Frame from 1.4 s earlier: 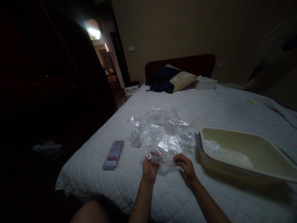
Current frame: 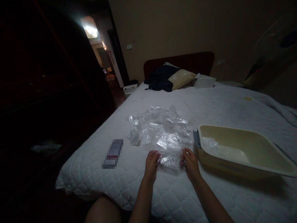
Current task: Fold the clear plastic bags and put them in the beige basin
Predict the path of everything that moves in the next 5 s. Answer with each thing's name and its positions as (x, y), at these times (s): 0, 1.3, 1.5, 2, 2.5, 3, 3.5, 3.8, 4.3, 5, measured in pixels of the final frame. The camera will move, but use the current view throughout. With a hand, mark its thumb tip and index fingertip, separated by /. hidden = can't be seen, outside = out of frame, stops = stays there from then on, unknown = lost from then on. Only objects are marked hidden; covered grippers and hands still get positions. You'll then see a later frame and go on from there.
clear plastic bag: (170, 161) (174, 185) (175, 186) (169, 170) (168, 173) (170, 186) (170, 185) (172, 189) (170, 182) (174, 185)
left hand: (158, 153)/(157, 152) (162, 161)/(167, 159) (167, 166)/(170, 168) (158, 158)/(159, 159) (157, 159)/(158, 161) (160, 181)/(160, 185) (150, 172)/(149, 173) (165, 171)/(168, 163) stops
right hand: (183, 150)/(183, 151) (184, 160)/(178, 164) (180, 158)/(178, 163) (188, 150)/(181, 150) (179, 156)/(178, 159) (179, 161)/(179, 161) (178, 161)/(180, 158) (184, 163)/(185, 160) (190, 192)/(191, 191) (201, 190)/(203, 186)

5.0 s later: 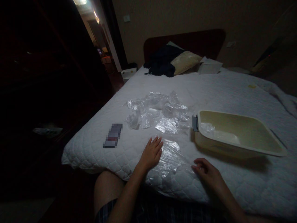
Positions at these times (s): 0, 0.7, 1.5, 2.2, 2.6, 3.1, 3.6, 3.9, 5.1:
right hand: (194, 166)/(195, 163) (176, 172)/(177, 170) (177, 171)/(182, 173) (190, 172)/(190, 173) (172, 135)/(173, 136) (173, 137)/(174, 137) (174, 137)/(175, 137) (178, 134)/(178, 135) (151, 182)/(150, 181)

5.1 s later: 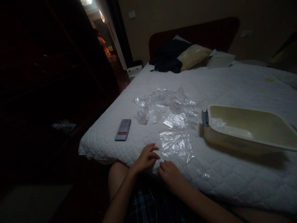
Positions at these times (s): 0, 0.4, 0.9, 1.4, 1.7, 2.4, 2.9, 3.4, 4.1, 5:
clear plastic bag: (177, 152) (177, 153) (177, 152) (175, 147) (174, 146) (172, 147) (177, 153) (177, 152) (177, 151) (179, 149)
left hand: (156, 159)/(160, 159) (156, 159)/(159, 159) (157, 159)/(160, 159) (160, 159)/(161, 156) (160, 156)/(160, 155) (161, 157)/(161, 156) (164, 152)/(165, 151) (204, 181)/(199, 178) (203, 179)/(200, 179) (172, 151)/(172, 150)
right hand: (160, 173)/(159, 172) (157, 176)/(157, 175) (163, 169)/(161, 170) (171, 154)/(170, 156) (174, 151)/(173, 152) (174, 151)/(172, 152) (209, 159)/(207, 160) (209, 165)/(208, 169) (197, 157)/(193, 157) (194, 154)/(192, 151)

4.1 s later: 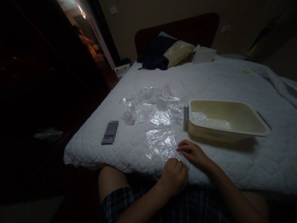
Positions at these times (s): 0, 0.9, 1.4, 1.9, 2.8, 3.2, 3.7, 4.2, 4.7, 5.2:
left hand: (186, 171)/(184, 172) (158, 149)/(158, 148) (164, 156)/(166, 155) (145, 134)/(145, 133) (151, 135)/(150, 133) (149, 132)/(148, 131) (146, 139)/(149, 138) (145, 144)/(150, 141) (150, 147)/(155, 146) (148, 147)/(153, 146)
right hand: (181, 152)/(177, 152) (178, 149)/(177, 146) (174, 150)/(173, 150) (174, 129)/(174, 128) (174, 127)/(174, 126) (172, 124)/(172, 124) (174, 133)/(173, 132) (177, 140)/(175, 138) (157, 136)/(156, 133) (178, 130)/(176, 129)

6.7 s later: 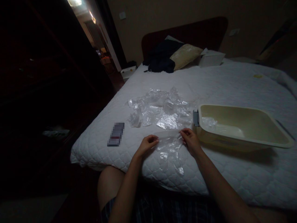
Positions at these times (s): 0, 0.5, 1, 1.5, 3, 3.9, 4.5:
left hand: (159, 142)/(158, 139) (155, 140)/(155, 139) (155, 143)/(154, 138) (152, 143)/(154, 141) (156, 152)/(160, 149) (162, 160)/(162, 147) (158, 154)/(160, 145)
right hand: (181, 132)/(182, 132) (176, 140)/(177, 133) (177, 140)/(178, 139) (179, 141)/(178, 140) (184, 149)/(179, 140) (167, 140)/(164, 137) (192, 137)/(184, 136)

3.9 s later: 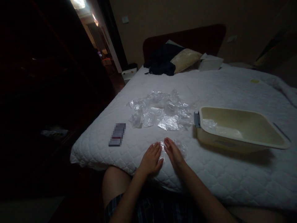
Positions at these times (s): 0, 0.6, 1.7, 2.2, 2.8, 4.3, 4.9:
left hand: (163, 160)/(164, 148) (159, 155)/(161, 146) (159, 149)/(156, 138) (158, 148)/(155, 137) (158, 148)/(155, 136) (160, 145)/(158, 138) (155, 152)/(160, 149)
right hand: (169, 141)/(166, 138) (193, 138)/(185, 137) (177, 144)/(177, 142) (186, 136)/(186, 135) (178, 141)/(178, 137) (179, 141)/(178, 139) (185, 147)/(181, 148)

